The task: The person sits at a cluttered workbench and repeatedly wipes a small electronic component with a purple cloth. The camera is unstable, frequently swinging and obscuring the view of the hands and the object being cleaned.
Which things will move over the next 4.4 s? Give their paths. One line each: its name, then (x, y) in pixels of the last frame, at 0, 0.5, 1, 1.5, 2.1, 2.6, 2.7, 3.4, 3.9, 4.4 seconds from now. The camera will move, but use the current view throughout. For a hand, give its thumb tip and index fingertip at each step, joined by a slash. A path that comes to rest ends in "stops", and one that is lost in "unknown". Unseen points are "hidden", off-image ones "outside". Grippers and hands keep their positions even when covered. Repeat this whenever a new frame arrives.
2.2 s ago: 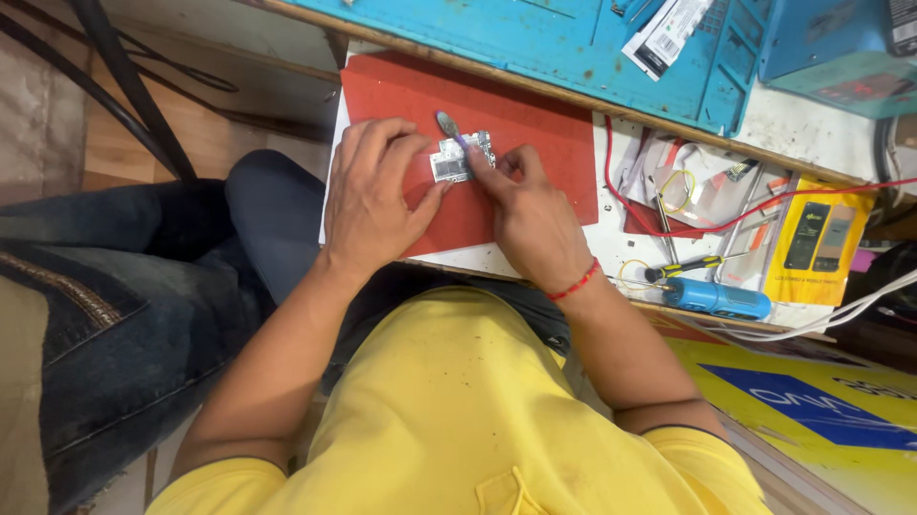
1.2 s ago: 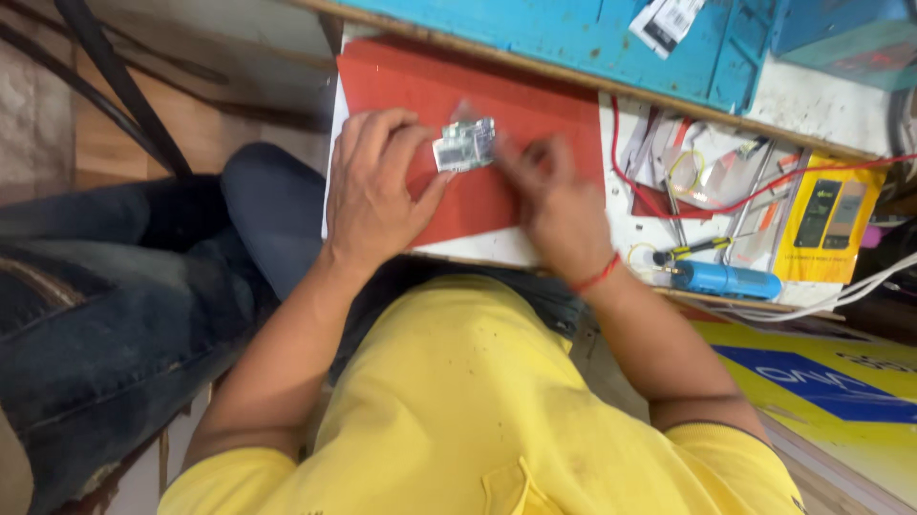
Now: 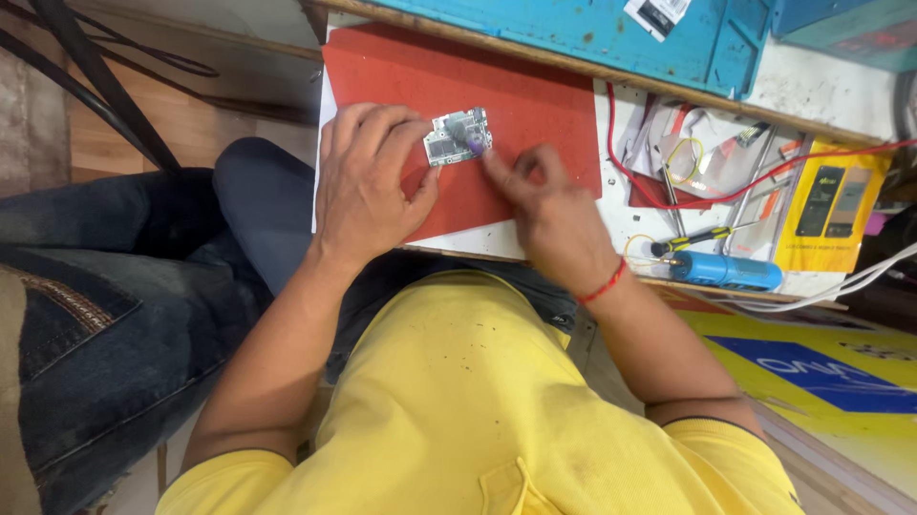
purple toothbrush: (471, 145) (483, 137) (499, 126) (502, 140) (876, 34) (866, 65) (803, 55) (650, 86) (458, 150) (458, 150)
left hand: (437, 175)/(430, 127) (437, 175)/(429, 127) (443, 173)/(435, 136) (462, 176)/(442, 129) (464, 182)/(440, 137) (459, 181)/(441, 138) (459, 180)/(441, 137) (448, 176)/(425, 134) (435, 185)/(423, 150) (428, 175)/(409, 156)
right hand: (529, 208)/(491, 161) (524, 203)/(490, 154) (529, 194)/(513, 148) (531, 197)/(523, 147) (851, 65)/(894, 5) (909, 58)/(895, 26) (848, 52)/(829, 27) (633, 137)/(642, 87) (510, 209)/(472, 158) (507, 201)/(468, 153)

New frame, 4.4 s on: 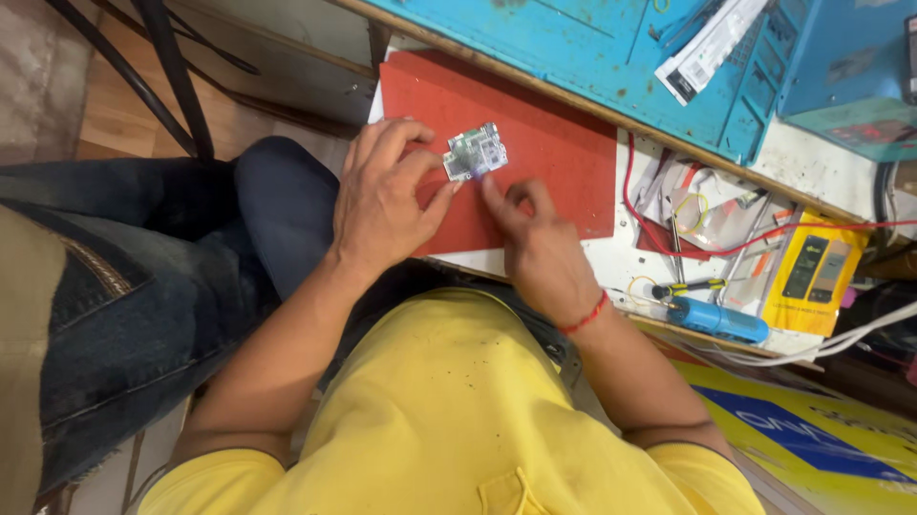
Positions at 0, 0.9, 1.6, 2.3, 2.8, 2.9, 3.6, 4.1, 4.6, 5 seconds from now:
purple toothbrush: (480, 167) (471, 170) (467, 168) (480, 159) (486, 153) (469, 183) (493, 151) (495, 152) (462, 153) (469, 187)
left hand: (450, 186)/(436, 167) (454, 188)/(439, 170) (451, 190)/(438, 163) (455, 190)/(443, 148) (457, 189)/(444, 147) (458, 189)/(441, 146) (456, 190)/(446, 161) (455, 190)/(444, 161) (455, 198)/(448, 153) (455, 194)/(447, 144)
right hand: (519, 220)/(489, 171) (507, 209)/(477, 165) (512, 212)/(483, 170) (519, 212)/(489, 169) (526, 227)/(493, 183) (524, 230)/(488, 184) (528, 215)/(502, 171) (526, 217)/(500, 170) (507, 226)/(476, 180) (511, 235)/(478, 189)

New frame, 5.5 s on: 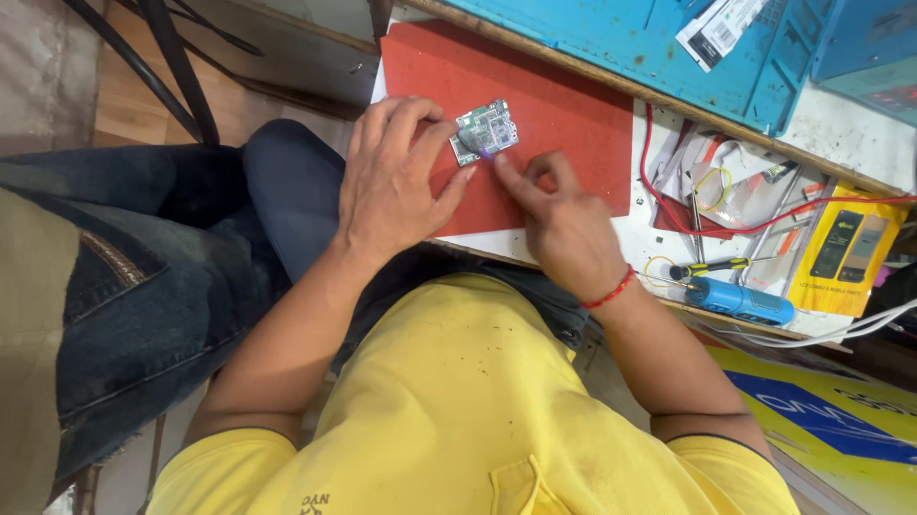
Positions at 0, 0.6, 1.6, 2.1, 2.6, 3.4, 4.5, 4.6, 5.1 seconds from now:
purple toothbrush: (484, 150) (501, 120) (540, 113) hidden hidden (483, 130) (477, 127) (473, 127) (510, 114)
small phone circuit board: (483, 132) (487, 125) (493, 129) (505, 128) (491, 111) (490, 116) (488, 118) (486, 116) (493, 109)
left hand: (464, 175)/(450, 128) (468, 164)/(453, 132) (460, 175)/(449, 144) (473, 162)/(462, 123) (464, 156)/(448, 117) stops
right hand: (536, 193)/(504, 151) (539, 183)/(508, 131) (571, 186)/(548, 132) unknown

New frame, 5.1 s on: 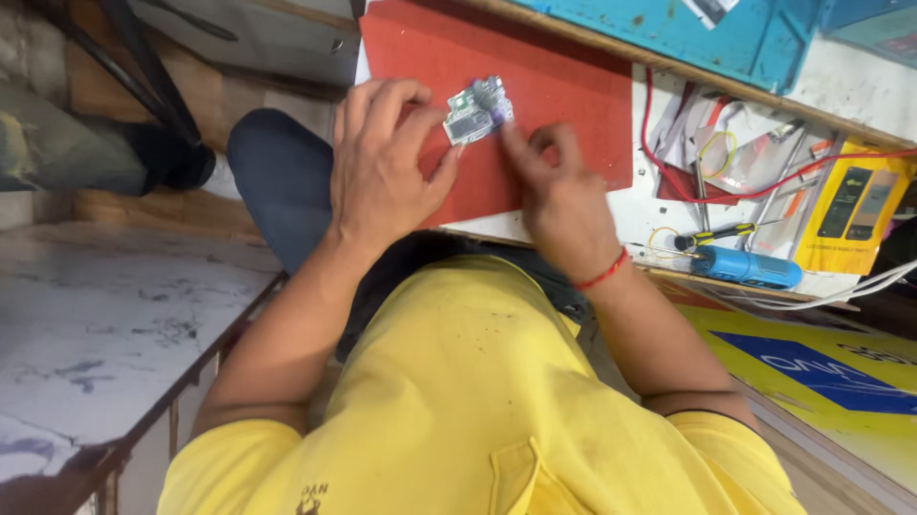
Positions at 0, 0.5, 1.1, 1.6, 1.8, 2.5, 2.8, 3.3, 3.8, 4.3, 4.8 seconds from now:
purple toothbrush: (496, 114) (491, 137) (495, 123) (503, 110) (496, 127) (457, 116) (459, 111) (500, 120) (470, 145) (516, 161) (482, 148)
small phone circuit board: (477, 112) (480, 121) (478, 124) (478, 127) (476, 128) (475, 115) (478, 114) (482, 125) (477, 122) (491, 143) (482, 131)
left hand: (453, 162)/(442, 126) (456, 164)/(444, 132) (455, 165)/(439, 131) (456, 166)/(440, 140) (455, 166)/(439, 127) (450, 165)/(435, 108) (453, 168)/(437, 110) (455, 170)/(440, 118) (449, 173)/(432, 141) (460, 169)/(443, 125) (452, 166)/(436, 117)
right hand: (530, 188)/(503, 140) (537, 186)/(504, 140) (540, 194)/(500, 140) (542, 194)/(513, 142) (537, 199)/(503, 147) (519, 197)/(479, 144) (519, 192)/(479, 140) (541, 191)/(501, 147) (514, 206)/(487, 161) (538, 197)/(532, 153) (525, 199)/(496, 144)

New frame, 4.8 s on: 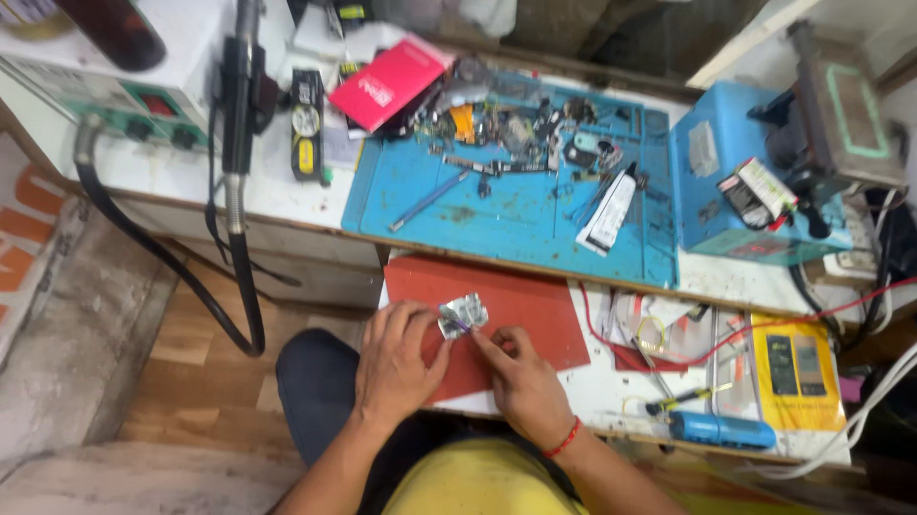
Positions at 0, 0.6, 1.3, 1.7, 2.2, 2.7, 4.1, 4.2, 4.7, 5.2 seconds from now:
purple toothbrush: (466, 326) (464, 334) (461, 326) (452, 320) (474, 297) (481, 310) (485, 312) (483, 317) (474, 324) (462, 337)
left hand: (445, 340)/(431, 309) (449, 340)/(434, 329) (442, 338)/(438, 331) (446, 337)/(442, 334) (446, 340)/(443, 334) (448, 342)/(444, 337) (447, 345)/(438, 324) (447, 344)/(440, 326) (446, 342)/(439, 326) (447, 344)/(436, 318)
right hand: (502, 361)/(475, 323) (512, 360)/(479, 326) (516, 360)/(477, 325) (504, 361)/(466, 324) (519, 353)/(484, 323) (520, 360)/(486, 324) (524, 339)/(489, 313) (526, 348)/(487, 321) (524, 357)/(487, 320) (516, 366)/(480, 330)

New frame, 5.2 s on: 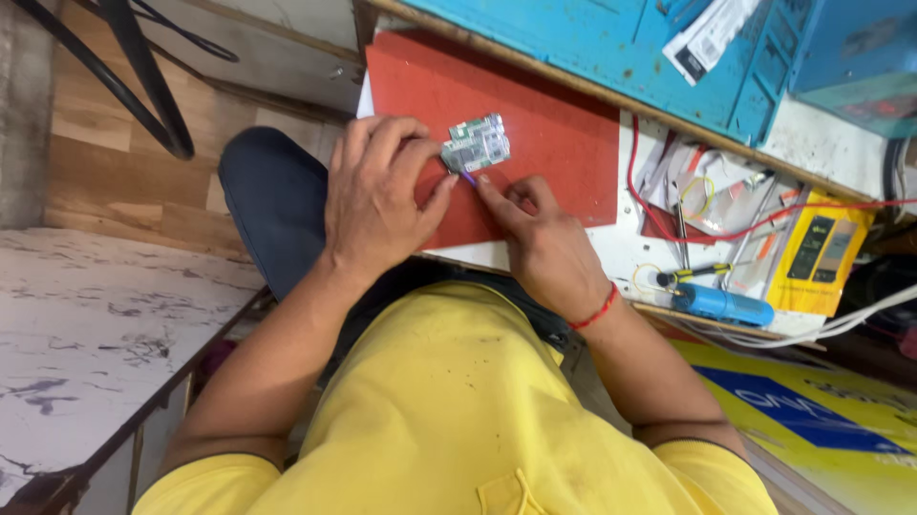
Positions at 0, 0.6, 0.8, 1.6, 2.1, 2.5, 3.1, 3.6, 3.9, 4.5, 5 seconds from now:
purple toothbrush: (466, 173) (466, 138) (482, 182) (498, 142) (511, 145) (521, 137) (526, 121) (526, 129) (511, 139) (515, 134) (527, 117)
small phone circuit board: (476, 145) (478, 148) (476, 152) (476, 145) (494, 143) (493, 145) (503, 140) (507, 127) (509, 127) (505, 127) (502, 120)
left hand: (448, 180)/(437, 143) (449, 187)/(444, 137) (451, 175)/(444, 127) (452, 183)/(441, 146) (462, 184)/(459, 157) (456, 190)/(453, 162) (474, 171)/(468, 139) (475, 173)/(468, 139) (476, 170)/(470, 139) (474, 169)/(469, 139) (471, 157)/(464, 126)
right hand: (530, 217)/(492, 166) (512, 215)/(478, 158) (536, 213)/(497, 153) (535, 216)/(501, 162) (541, 217)/(515, 154) (554, 213)/(538, 154) (563, 186)/(534, 130) (553, 190)/(531, 137) (544, 195)/(523, 145) (544, 191)/(527, 146) (554, 188)/(530, 126)

